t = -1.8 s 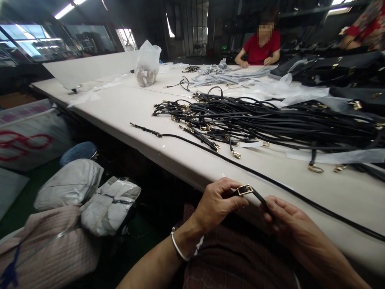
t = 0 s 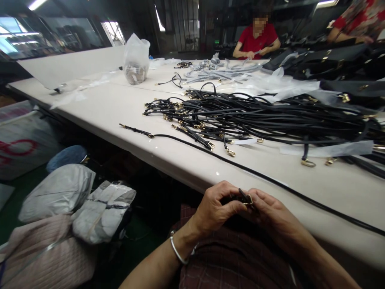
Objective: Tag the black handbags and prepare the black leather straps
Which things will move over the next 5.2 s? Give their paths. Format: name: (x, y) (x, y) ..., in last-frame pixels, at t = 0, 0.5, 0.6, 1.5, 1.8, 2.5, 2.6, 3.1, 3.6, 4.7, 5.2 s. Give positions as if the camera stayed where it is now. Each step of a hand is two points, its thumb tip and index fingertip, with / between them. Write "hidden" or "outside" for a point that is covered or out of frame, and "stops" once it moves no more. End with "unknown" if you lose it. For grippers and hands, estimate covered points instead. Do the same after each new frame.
short black strap with gold buckle: (239, 198) (250, 211) (258, 217) (258, 219) (260, 219) (262, 218) (262, 217) (261, 218) (261, 233) (239, 210) (241, 215)
long black leather strap: (257, 210) (277, 207) (287, 211) (286, 219) (290, 222) (296, 226) (297, 226) (295, 228) (274, 235) (268, 217) (267, 219)
left hand: (248, 204)/(249, 195) (265, 220)/(265, 209) (272, 228)/(275, 222) (270, 226)/(261, 232) (273, 225)/(276, 231) (272, 221)/(272, 212) (272, 220)/(270, 210) (266, 222)/(267, 205) (280, 233)/(273, 223) (257, 225)/(246, 210) (263, 230)/(252, 215)
right hand: (251, 193)/(247, 203) (286, 180)/(256, 177) (311, 178)/(273, 174) (294, 217)/(284, 218) (289, 218)/(282, 218) (286, 224)/(280, 221) (287, 226)/(280, 223) (284, 227)/(279, 223) (268, 219)/(260, 212) (265, 205)/(278, 216) (252, 202)/(261, 215)

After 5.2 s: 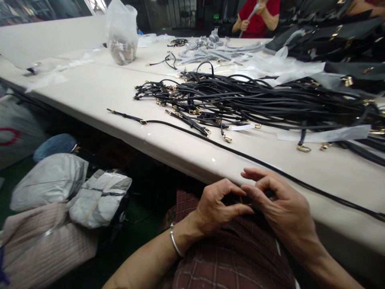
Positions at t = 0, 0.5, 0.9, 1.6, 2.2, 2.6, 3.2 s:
short black strap with gold buckle: (236, 199) (232, 199) (227, 198) (222, 197) (216, 198) (211, 204) (222, 188)
long black leather strap: (262, 202) (261, 203) (252, 202) (246, 204) (248, 196) (243, 207) (251, 192)
left hand: (257, 213)/(246, 199) (244, 214)/(238, 196) (243, 209)/(238, 198) (229, 203)/(220, 195) (208, 191)/(203, 199) (202, 199)/(190, 200) (215, 197)/(215, 190)
right hand: (248, 186)/(256, 198) (245, 194)/(261, 211) (239, 193)/(251, 208) (230, 206)/(249, 208) (240, 178)/(231, 179) (229, 199)/(226, 202) (236, 185)/(236, 203)

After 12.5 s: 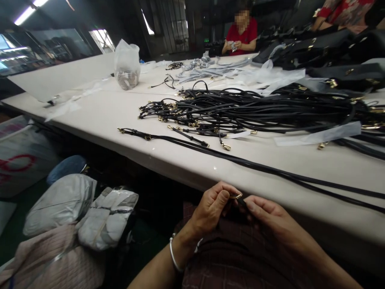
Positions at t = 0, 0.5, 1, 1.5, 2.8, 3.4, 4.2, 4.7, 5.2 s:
short black strap with gold buckle: (232, 197) (235, 206) (258, 210) (254, 206) (255, 206) (254, 205) (246, 201) (225, 198) (224, 197)
long black leather strap: (251, 210) (253, 208) (280, 200) (282, 193) (278, 201) (284, 203) (265, 209) (239, 194) (235, 189)
left hand: (229, 190)/(239, 195) (249, 206)/(253, 201) (268, 209)/(262, 206) (265, 205)/(260, 214) (263, 203)/(260, 201) (263, 206)/(259, 198) (259, 205)/(255, 198) (247, 203)/(242, 198) (246, 203)/(243, 195)
right hand: (246, 202)/(245, 216) (234, 202)/(233, 181) (295, 171)/(269, 167) (311, 176)/(284, 172) (276, 196)/(274, 202) (272, 204)/(270, 204) (259, 201)/(254, 198) (227, 192)/(217, 189) (212, 189)/(206, 187)

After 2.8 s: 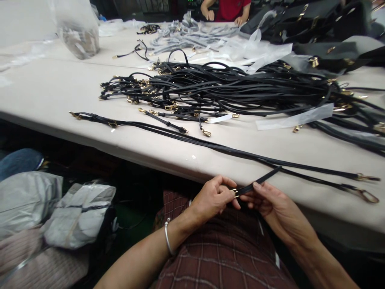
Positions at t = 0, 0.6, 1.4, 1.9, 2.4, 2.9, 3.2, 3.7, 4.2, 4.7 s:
short black strap with gold buckle: (230, 193) (229, 192) (221, 194) (199, 191) (197, 189) (195, 193) (198, 194) (195, 195) (191, 197) (188, 199)
long black leather strap: (253, 187) (258, 189) (239, 199) (214, 188) (210, 182) (223, 192) (224, 190) (221, 193) (219, 194) (214, 194)
left hand: (238, 191)/(236, 187) (238, 193)/(235, 185) (234, 198)/(230, 189) (223, 194)/(219, 187) (222, 193)/(219, 184) (216, 200)/(210, 188) (216, 198)/(213, 191) (207, 199)/(203, 192) (210, 204)/(206, 194) (197, 198)/(187, 197)
right hand: (251, 183)/(248, 188) (247, 192)/(244, 190) (234, 191)/(231, 185) (198, 192)/(189, 187) (182, 188)/(177, 184) (212, 193)/(228, 202) (208, 195)/(224, 204) (203, 192)/(219, 202) (204, 196)/(218, 206) (207, 183)/(211, 200)

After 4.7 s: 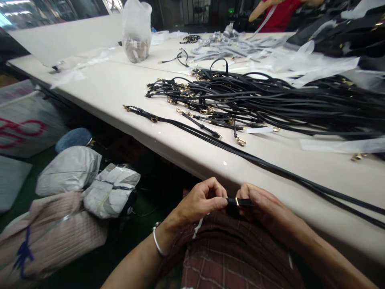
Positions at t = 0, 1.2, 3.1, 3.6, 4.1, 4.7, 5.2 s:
short black strap with gold buckle: (227, 201) (219, 190) (138, 103) (153, 101) (153, 101) (153, 101) hidden
long black leather strap: (253, 204) (254, 196) hidden (250, 145) (261, 143) stops
left hand: (234, 204)/(219, 200) (216, 200)/(219, 195) (136, 98)/(134, 101) (215, 133)/(220, 131) (228, 145)/(232, 144) (324, 216)/(338, 219) (283, 194)/(282, 198)

